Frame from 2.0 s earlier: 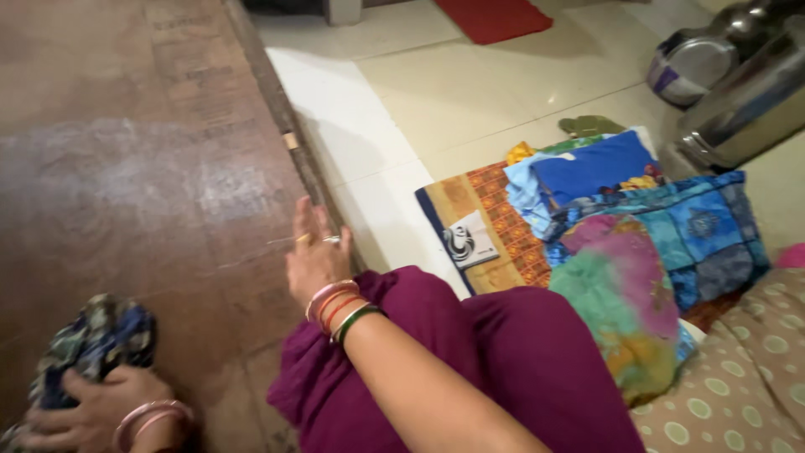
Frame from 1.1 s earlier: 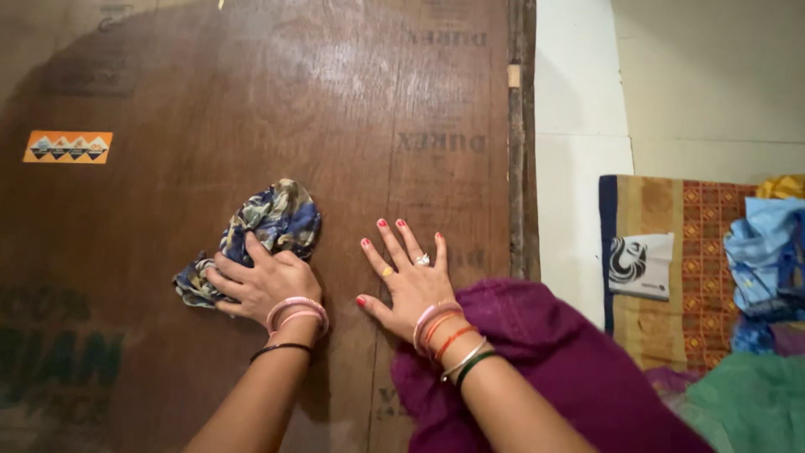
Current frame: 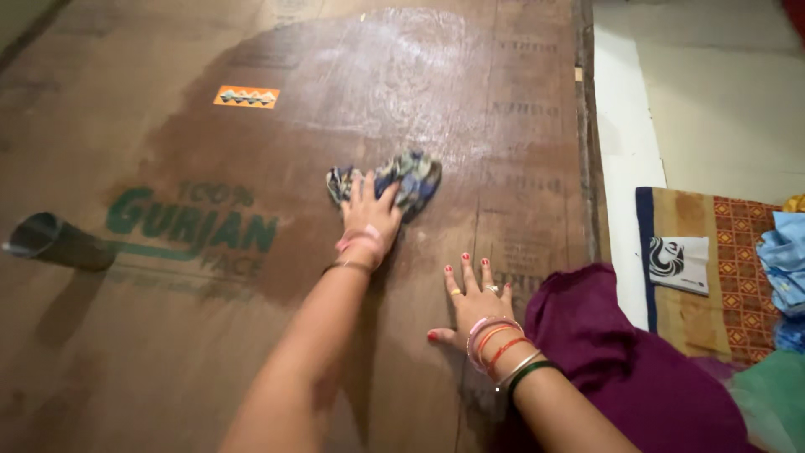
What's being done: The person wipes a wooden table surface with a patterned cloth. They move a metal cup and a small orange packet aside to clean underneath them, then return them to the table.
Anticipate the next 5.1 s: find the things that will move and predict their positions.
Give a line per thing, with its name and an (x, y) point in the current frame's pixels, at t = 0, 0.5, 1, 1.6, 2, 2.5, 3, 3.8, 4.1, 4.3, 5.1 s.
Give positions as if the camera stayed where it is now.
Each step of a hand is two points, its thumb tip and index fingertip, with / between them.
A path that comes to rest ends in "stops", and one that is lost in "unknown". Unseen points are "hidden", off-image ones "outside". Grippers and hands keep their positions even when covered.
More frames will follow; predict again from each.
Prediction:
blue patterned cloth: (387, 182) (309, 362) (252, 300) (256, 302) (232, 322) (116, 359) (329, 361) outside (297, 412) (305, 410) outside
left hand: (394, 210)/(392, 186) (331, 400)/(322, 359) (263, 319)/(265, 289) (288, 317)/(275, 288) (235, 350)/(223, 319) (149, 378)/(107, 364) (359, 405)/(346, 361) (163, 451)/(110, 443) (346, 444)/(306, 407) (360, 443)/(326, 400) outside
right hand: (429, 338)/(447, 267) (365, 427)/(364, 344) (364, 422)/(353, 343) (372, 423)/(360, 346) (380, 423)/(360, 358) (373, 423)/(358, 368) (373, 432)/(353, 353) (372, 431)/(343, 368) (371, 437)/(343, 371) (371, 434)/(347, 369) (376, 424)/(351, 365)

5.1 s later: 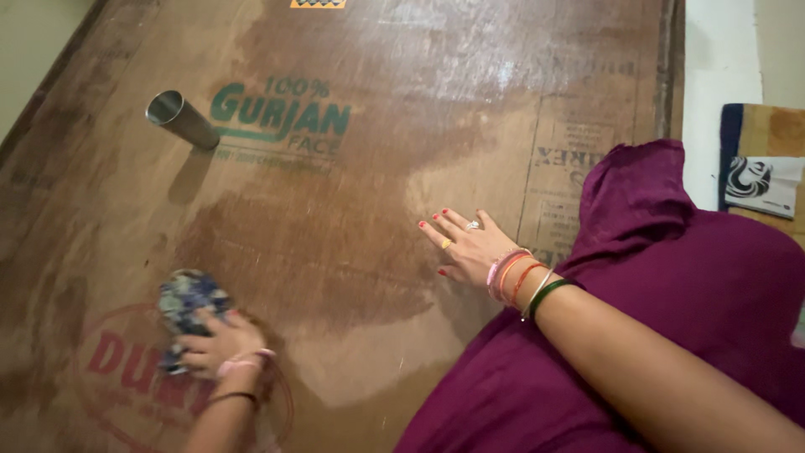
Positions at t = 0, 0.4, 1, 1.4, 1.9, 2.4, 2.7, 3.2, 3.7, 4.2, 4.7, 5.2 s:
blue patterned cloth: (191, 315) (378, 243) (312, 155) (218, 194) (354, 112) (337, 121) (247, 142) (229, 194) (439, 182) (537, 89) (514, 97) (470, 234)
left hand: (235, 314)/(200, 310) (422, 273)/(395, 244) (321, 180)/(305, 159) (248, 206)/(221, 202) (383, 132)/(366, 109) (338, 146)/(328, 124) (258, 158)/(238, 143) (260, 200)/(229, 193) (460, 224)/(448, 188) (542, 120)/(544, 90) (512, 136)/(521, 104) (489, 277)/(500, 238)
right hand: (442, 274)/(423, 224) (440, 266)/(425, 221) (451, 269)/(438, 212) (462, 286)/(458, 206) (459, 235)/(458, 211) (461, 246)/(455, 234) (462, 244)/(459, 235) (459, 245)/(456, 236) (476, 204)/(487, 182) (512, 172)/(543, 157) (507, 192)/(535, 158) (505, 183)/(538, 159)

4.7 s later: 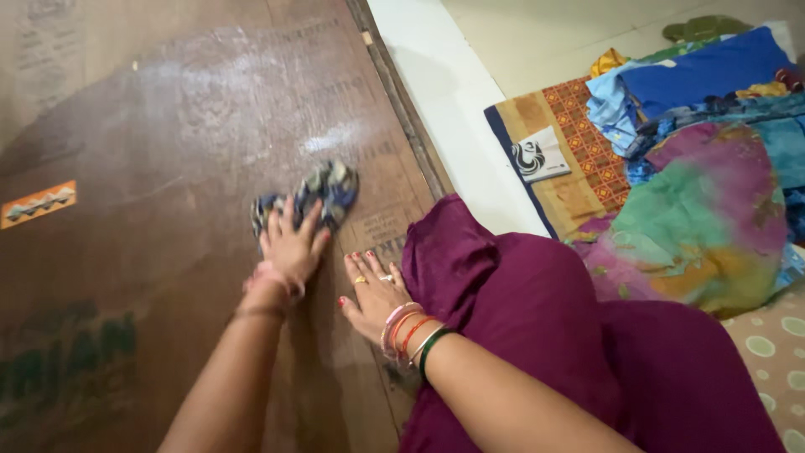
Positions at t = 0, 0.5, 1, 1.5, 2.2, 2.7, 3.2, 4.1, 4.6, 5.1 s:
blue patterned cloth: (308, 201) (336, 359) (346, 226) (344, 144) (389, 229) (388, 120) (398, 119) (387, 165) (426, 181) (401, 115)
left hand: (327, 234)/(318, 203) (378, 386)/(365, 343) (371, 249)/(365, 219) (368, 156)/(354, 134) (418, 264)/(413, 233) (412, 130)/(402, 109) (423, 146)/(418, 135) (395, 168)/(367, 147) (445, 187)/(442, 177) (406, 114)/(397, 95)
right hand: (345, 300)/(353, 253) (337, 297)/(356, 252) (355, 253)/(383, 222) (440, 203)/(476, 200) (441, 192)/(460, 187) (473, 179)/(479, 186) (481, 189)/(469, 195) (472, 195)/(460, 197) (476, 191)/(462, 199) (482, 190)/(465, 198)

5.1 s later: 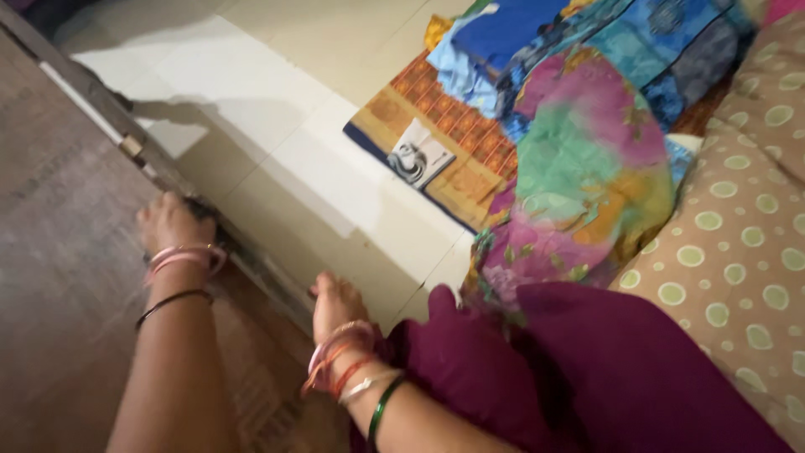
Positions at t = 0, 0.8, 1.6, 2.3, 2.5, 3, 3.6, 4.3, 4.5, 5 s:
blue patterned cloth: (195, 220) (244, 346) (202, 253) (203, 249) (153, 194) (134, 174) (190, 272) (273, 382) (252, 418) outside
left hand: (200, 216)/(175, 200) (301, 341)/(288, 312) (181, 209)/(177, 208) (213, 257)/(181, 236) (162, 194)/(138, 180) (135, 176)/(119, 159) (221, 282)/(210, 269) (309, 398)/(300, 379) (289, 403)/(285, 382) outside
right hand: (328, 278)/(319, 289) (286, 272)/(284, 271) (247, 290)/(283, 273) (253, 275)/(281, 263) (251, 282)/(282, 268) (253, 286)/(284, 274) (260, 303)/(267, 291) (256, 354)/(294, 302) outside/(243, 357) outside/(217, 436)

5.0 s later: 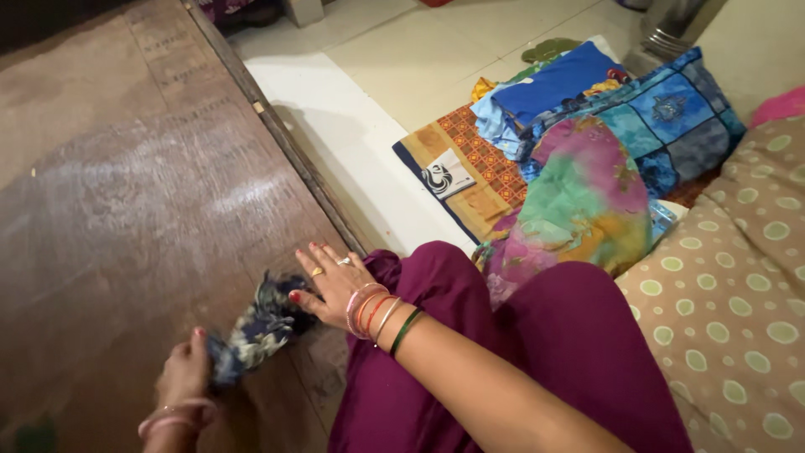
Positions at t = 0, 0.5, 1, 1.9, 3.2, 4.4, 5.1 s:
blue patterned cloth: (258, 327) (281, 308) (260, 241) (269, 450) (282, 304) (166, 346) (179, 378)
left hand: (206, 331)/(205, 337) (305, 298)/(297, 269) (289, 230)/(270, 210) outside/(321, 436) (312, 317)/(300, 286) (192, 336)/(164, 319) (205, 362)/(178, 342)
right hand: (293, 295)/(304, 249) (338, 306)/(367, 234) (367, 314)/(379, 231) (363, 280)/(371, 231) (333, 284)/(335, 252) (293, 361)/(270, 309) (305, 360)/(282, 306)

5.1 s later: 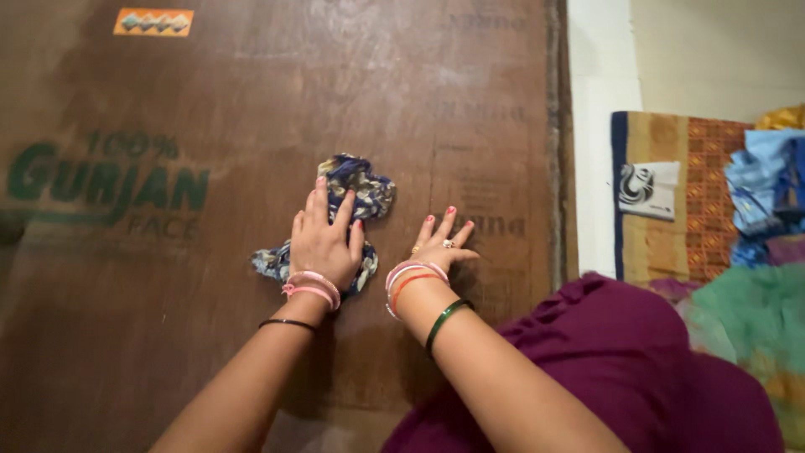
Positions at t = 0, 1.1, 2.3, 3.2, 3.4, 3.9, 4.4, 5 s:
blue patterned cloth: (333, 220) (329, 225) (134, 429) outside outside outside outside outside
left hand: (359, 223)/(350, 189) (353, 227)/(343, 196) (154, 404)/(111, 384) outside outside outside outside outside
right hand: (421, 276)/(435, 216) (402, 280)/(411, 239) (230, 446)/(187, 385) (191, 376)/(145, 327) (184, 382)/(144, 328) (114, 404)/(60, 306) (82, 413)/(48, 298) (59, 433)/(40, 306)

